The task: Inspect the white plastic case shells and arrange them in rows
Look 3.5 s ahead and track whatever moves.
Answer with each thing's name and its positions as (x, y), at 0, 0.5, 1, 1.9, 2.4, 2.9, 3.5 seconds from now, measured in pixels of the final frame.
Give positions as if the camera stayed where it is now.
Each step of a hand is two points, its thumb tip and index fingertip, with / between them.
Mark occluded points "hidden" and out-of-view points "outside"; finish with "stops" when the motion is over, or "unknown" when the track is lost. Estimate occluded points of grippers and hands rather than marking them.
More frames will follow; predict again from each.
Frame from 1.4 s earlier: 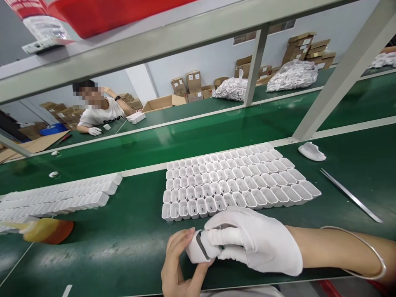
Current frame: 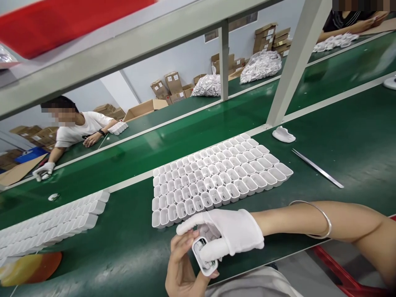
white plastic case shell: (204, 257) (206, 254) (207, 254) (207, 272) (209, 271) (212, 280) (212, 264)
white-coated circuit module: (205, 256) (207, 252) (209, 249) (208, 262) (211, 261) (215, 274) (215, 255)
left hand: (216, 265)/(194, 239) (218, 275)/(198, 239) (216, 282)/(203, 242) (195, 273)/(203, 258) (199, 267)/(213, 262) (115, 267)/(139, 257) (147, 203)/(152, 201)
right hand: (200, 272)/(174, 238) (216, 282)/(185, 246) (212, 273)/(193, 255) (207, 255)/(224, 257) (205, 257)/(221, 260) (204, 265)/(219, 266) outside/(201, 266)

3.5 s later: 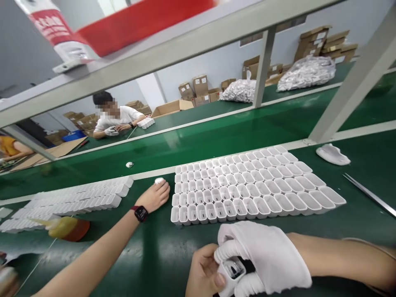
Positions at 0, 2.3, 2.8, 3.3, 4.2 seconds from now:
white plastic case shell: (230, 276) (237, 142) stops
white-coated circuit module: (129, 164) (143, 163) (135, 171) (173, 234) (184, 242)
right hand: outside/(221, 275) (154, 164)/(156, 160) (156, 176)/(159, 172) (204, 251)/(190, 233) (201, 256)/(209, 264)

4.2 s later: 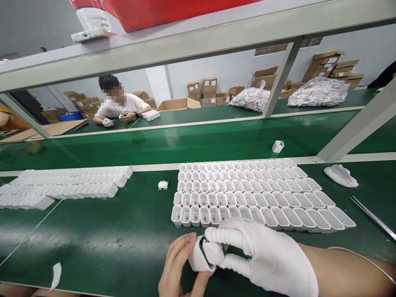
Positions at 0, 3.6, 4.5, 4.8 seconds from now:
white plastic case shell: (200, 256) hidden (256, 142) (256, 142)
white plastic case shell: (176, 214) (179, 221) (170, 233) (167, 236)
white-coated circuit module: (163, 185) (163, 185) (163, 185) (150, 188)
left hand: (204, 264)/(197, 240) (171, 235)/(181, 232) (170, 236)/(166, 227) (168, 240)/(163, 230)
right hand: (212, 264)/(221, 275) (196, 150)/(200, 145) (148, 192)/(150, 186) (147, 194)/(148, 190)

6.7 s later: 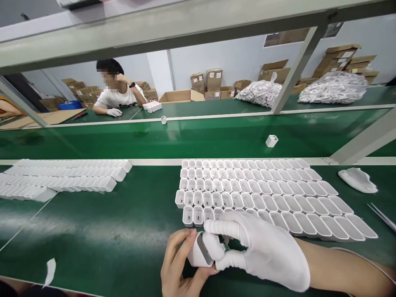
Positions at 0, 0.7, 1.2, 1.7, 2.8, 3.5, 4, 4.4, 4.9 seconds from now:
white plastic case shell: (199, 251) (199, 251) (201, 252) hidden (212, 272) (208, 262) (209, 261) (210, 265) (208, 266)
white-coated circuit module: (214, 246) (210, 246) (212, 250) (232, 284) (253, 290) (249, 283) (249, 284) (250, 285) (246, 283)
right hand: (207, 275)/(219, 264) (213, 244)/(217, 259) (205, 257)/(192, 229) outside/(187, 259) (216, 280)/(185, 238) (213, 295)/(190, 233) outside/(188, 233) (207, 283)/(201, 266) (213, 292)/(195, 259)

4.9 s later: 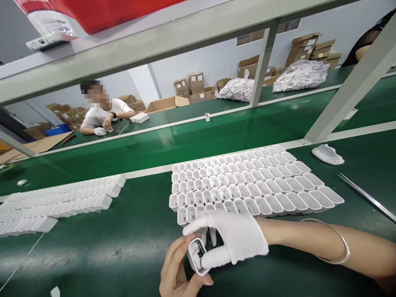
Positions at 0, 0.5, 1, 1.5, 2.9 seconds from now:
white-coated circuit module: (199, 252) (203, 246) (202, 255) stops
left hand: (211, 275)/(190, 240) (212, 268)/(194, 239) stops
right hand: (201, 278)/(187, 254) (203, 268)/(192, 258) (200, 266)/(188, 244) (203, 265)/(188, 244) (202, 267)/(192, 256)

